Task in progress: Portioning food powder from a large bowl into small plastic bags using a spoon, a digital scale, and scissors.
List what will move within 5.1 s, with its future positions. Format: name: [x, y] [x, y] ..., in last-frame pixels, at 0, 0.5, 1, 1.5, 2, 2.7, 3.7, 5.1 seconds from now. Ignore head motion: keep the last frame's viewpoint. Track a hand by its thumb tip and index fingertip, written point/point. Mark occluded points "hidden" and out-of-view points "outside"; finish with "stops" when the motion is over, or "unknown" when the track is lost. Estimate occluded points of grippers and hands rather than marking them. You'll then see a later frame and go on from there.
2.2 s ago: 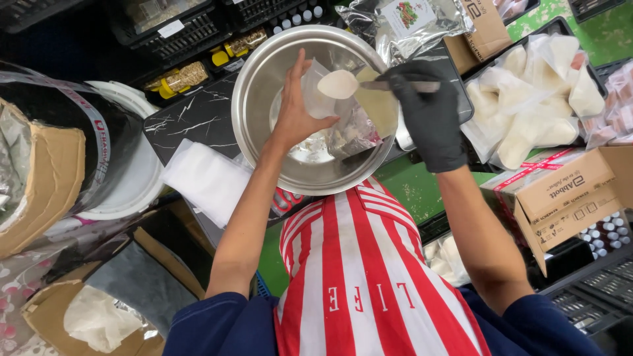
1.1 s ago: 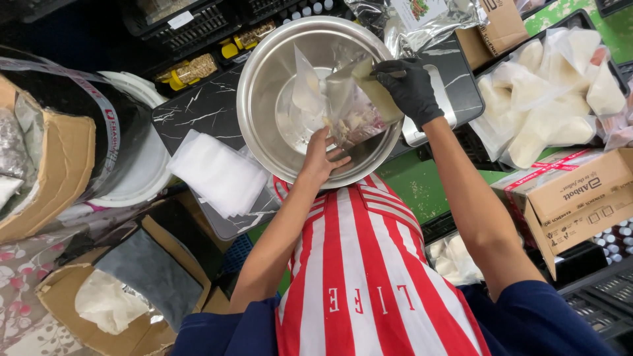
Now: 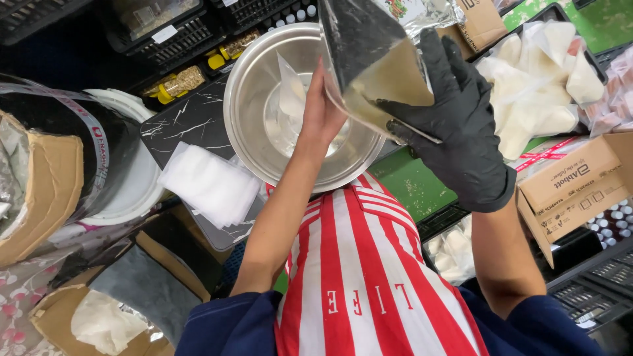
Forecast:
metal spoon: [410, 129] [425, 110] [430, 113] [408, 119] [396, 127] [417, 125] [451, 119] hidden
open silver foil pouch: [374, 64] [387, 77] [404, 69] [389, 53] [359, 48] [393, 45] [401, 64] [383, 72]
left hand: [325, 58]/[350, 50] [316, 52]/[353, 54] [336, 56]/[351, 47] [331, 47]/[351, 42] [322, 38]/[336, 32] [318, 36]/[325, 9] [309, 41]/[329, 41] [305, 38]/[327, 25]
right hand: [393, 117]/[377, 95] [410, 106]/[414, 82] [418, 92]/[417, 72] [400, 95]/[395, 66] [388, 98]/[383, 71] [409, 99]/[411, 95] [444, 129]/[457, 127] [399, 121]/[410, 99]

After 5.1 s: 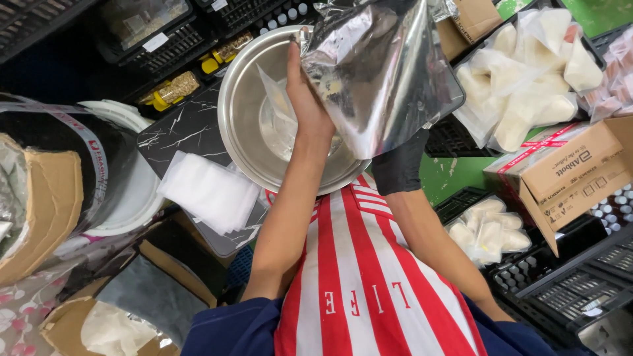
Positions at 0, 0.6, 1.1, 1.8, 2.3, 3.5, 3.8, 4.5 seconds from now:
metal spoon: hidden [417, 98] [442, 130] [434, 125] [429, 121] [430, 112] [421, 108] [373, 112]
small clear plastic bag: [277, 101] [277, 101] [277, 101] [277, 101] [277, 101] [277, 101] [277, 101] [291, 91]
open silver foil pouch: [376, 77] [376, 61] [390, 77] [395, 76] [382, 65] [358, 92] [341, 112] [341, 112]
left hand: [295, 45]/[317, 31] [325, 70]/[328, 61] [302, 39]/[328, 30] [313, 39]/[319, 40] [292, 33]/[303, 44] [327, 133]/[330, 130] [320, 159]/[291, 139] [322, 103]/[278, 58]
right hand: [395, 122]/[405, 100] [441, 89]/[446, 76] [421, 134]/[433, 116] [417, 114]/[433, 98] [415, 111]/[418, 114] [456, 138]/[467, 126] [453, 118]/[457, 105] [403, 123]/[396, 113]

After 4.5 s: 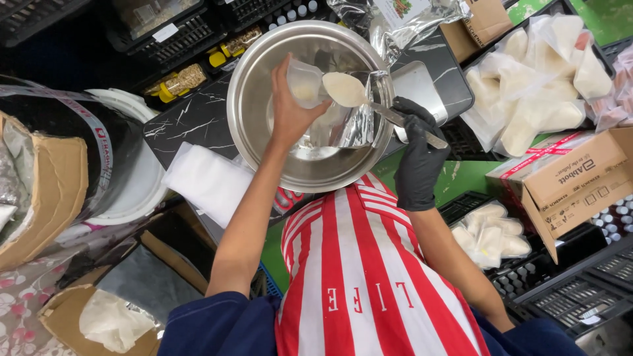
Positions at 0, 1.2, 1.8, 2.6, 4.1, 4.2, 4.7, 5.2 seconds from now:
metal spoon: [383, 111] [425, 121] [419, 153] [459, 98] [458, 135] [454, 136] [482, 130] [453, 118]
small clear plastic bag: [306, 85] [291, 98] stops
open silver foil pouch: [354, 117] [354, 117] [363, 104] [397, 110] [419, 87] [403, 92] [418, 82] [404, 74]
left hand: [330, 101]/[288, 54] [333, 156]/[316, 140] [357, 108]/[359, 105] [308, 99]/[308, 67] [362, 49]/[382, 39] [358, 51]/[378, 40] [356, 53]/[375, 48] [346, 34]/[365, 35]
right hand: [413, 123]/[406, 113] [453, 124]/[438, 117] [435, 155]/[427, 147] [446, 80]/[447, 69] [443, 114]/[441, 88] [439, 113]/[438, 88] [460, 88]/[464, 62] [433, 97]/[428, 67]

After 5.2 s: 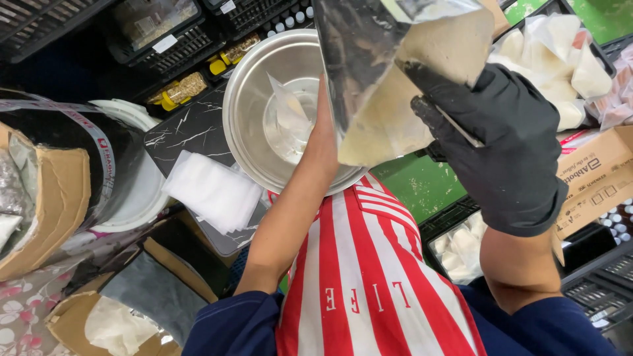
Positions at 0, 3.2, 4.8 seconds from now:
metal spoon: [445, 117] [389, 98] [393, 95]
open silver foil pouch: [396, 74] hidden [315, 58]
right hand: [424, 96]/[418, 67] [419, 100]/[401, 93] [403, 90]/[379, 89]

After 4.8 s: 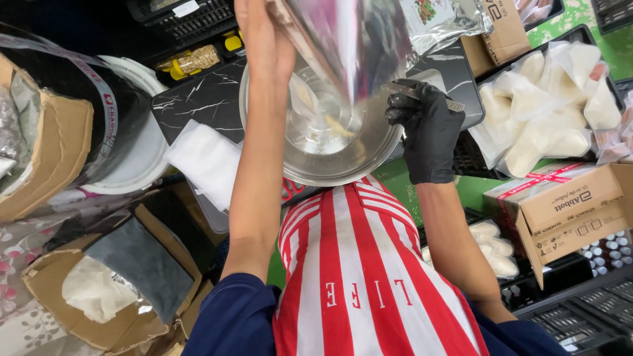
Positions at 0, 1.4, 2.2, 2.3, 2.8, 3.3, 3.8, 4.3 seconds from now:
metal spoon: [415, 93] [344, 88] [336, 103] [331, 102] [316, 123] [339, 109] [322, 126] [328, 114]
small clear plastic bag: [302, 97] [302, 97] [310, 88] [313, 88] [325, 92] [306, 96] [149, 76] [270, 94]
open silver foil pouch: [346, 42] [87, 304] [112, 301] stops
left hand: outside [106, 347]/[106, 325] [331, 104]/[296, 58] [333, 105]/[300, 62] [344, 110]/[306, 68] [325, 113]/[288, 70] [179, 79]/[109, 52] [292, 111]/[256, 61]
right hand: [426, 89]/[402, 85] [410, 62]/[413, 73] [400, 99]/[380, 93] [397, 96]/[378, 93] [333, 120]/[322, 108] [408, 80]/[396, 80] [367, 113]/[357, 114] [372, 102]/[360, 111]

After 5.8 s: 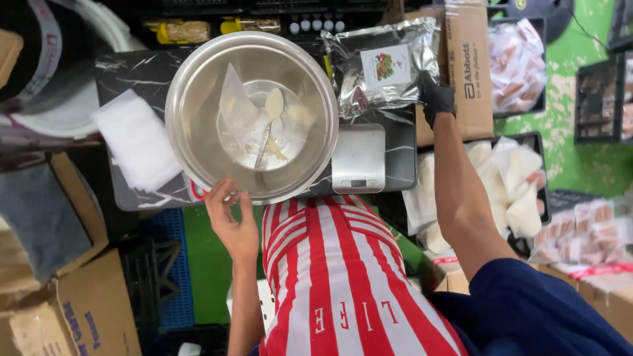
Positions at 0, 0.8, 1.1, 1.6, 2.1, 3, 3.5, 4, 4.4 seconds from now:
metal spoon: [268, 129] hidden hidden hidden hidden [324, 77] [273, 79] hidden hidden
sealed foil pouch with picture label: [383, 67] [214, 195] [41, 219] [11, 190] outside outside outside outside outside
red-handled scissors: [198, 189] [198, 189] [198, 189] [198, 189] [198, 189] [198, 189] [198, 189] [208, 195] [214, 199]
left hand: [243, 193]/[232, 181] [283, 192]/[233, 76] [116, 214]/[86, 174] outside [136, 155]/[141, 153] [250, 143]/[249, 154] [251, 150]/[249, 145] [247, 154]/[248, 152] [237, 152]/[229, 156]
right hand: [422, 71]/[428, 83] [389, 137]/[424, 129] [300, 161]/[302, 134] [307, 165]/[317, 146] [317, 114]/[323, 107] [329, 77]/[338, 51] [265, 197]/[262, 191] [204, 188]/[211, 178] [209, 207]/[210, 186]

